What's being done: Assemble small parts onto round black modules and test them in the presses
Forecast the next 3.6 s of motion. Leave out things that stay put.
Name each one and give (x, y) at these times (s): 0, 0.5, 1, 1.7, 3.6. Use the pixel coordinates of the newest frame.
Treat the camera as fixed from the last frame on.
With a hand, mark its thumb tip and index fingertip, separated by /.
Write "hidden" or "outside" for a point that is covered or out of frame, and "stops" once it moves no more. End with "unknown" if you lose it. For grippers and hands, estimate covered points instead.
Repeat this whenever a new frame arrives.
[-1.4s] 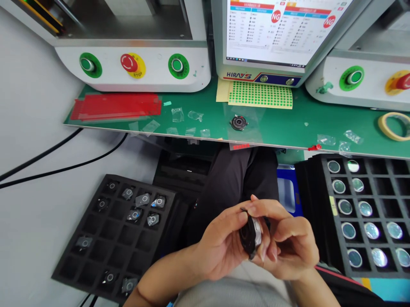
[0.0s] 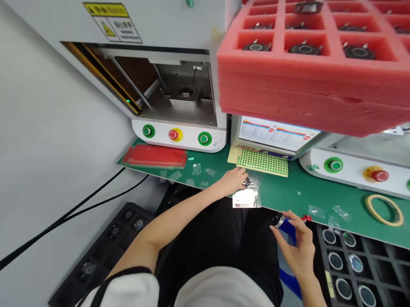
round black watch module: (277, 220) (274, 184) (274, 178) (278, 178) (278, 178)
round black watch module: (245, 182) (246, 181) (267, 172) (261, 170) (260, 170)
round black watch module: hidden (382, 121) (382, 121) (382, 121) (372, 182)
left hand: (244, 188)/(245, 180) (245, 187)/(247, 182) (269, 165)/(269, 170) (262, 167)/(260, 166) unknown
right hand: (273, 228)/(286, 222) (271, 186)/(275, 179) (267, 176)/(269, 167) (288, 179)/(288, 172) (359, 185)/(365, 176)

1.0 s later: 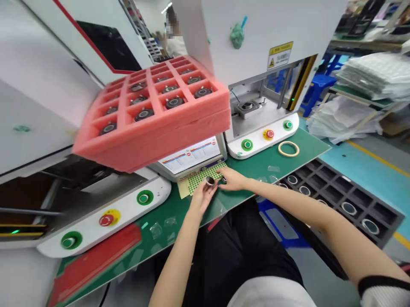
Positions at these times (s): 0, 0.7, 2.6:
round black watch module: (247, 106) (247, 106) (267, 140)
right hand: (215, 183)/(213, 175) (230, 174)/(228, 168) (260, 148)/(253, 143)

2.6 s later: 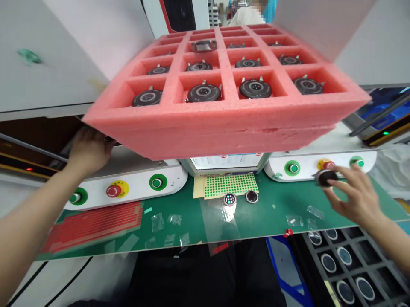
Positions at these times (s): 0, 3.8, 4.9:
round black watch module: hidden (186, 220) (202, 207)
round black watch module: (327, 177) (273, 201) (273, 201)

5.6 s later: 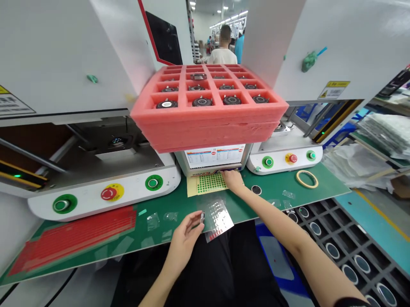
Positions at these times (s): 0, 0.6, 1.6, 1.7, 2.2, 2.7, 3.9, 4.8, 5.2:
round black watch module: (201, 218) (208, 236) outside outside outside outside (229, 267) (204, 249) (213, 205)
small red sticker: hidden hidden hidden hidden hidden hidden hidden (184, 306) (213, 223)
left hand: (204, 221)/(202, 212) (209, 254)/(212, 242) outside outside outside outside (221, 288)/(229, 271) (202, 251)/(201, 240) (213, 205)/(213, 201)
right hand: (221, 179)/(224, 175) (218, 192)/(219, 196) outside outside outside outside outside (251, 207)/(254, 200) (248, 197)/(253, 187)

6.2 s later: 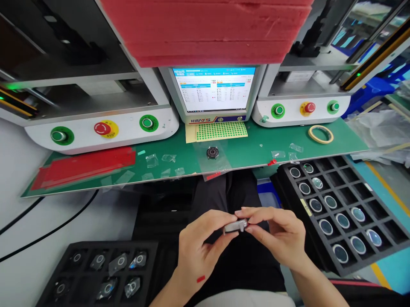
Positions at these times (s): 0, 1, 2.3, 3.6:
round black watch module: (213, 153) (213, 153) (213, 153) outside
round black watch module: (235, 226) (235, 233) (208, 192) outside
small red sticker: (201, 279) (199, 282) hidden outside
small red sticker: hidden hidden (208, 246) outside
left hand: (234, 231)/(238, 224) (233, 236)/(239, 228) (207, 199)/(206, 192) outside
right hand: (245, 229)/(246, 225) (247, 236)/(248, 232) (198, 265)/(210, 258) outside

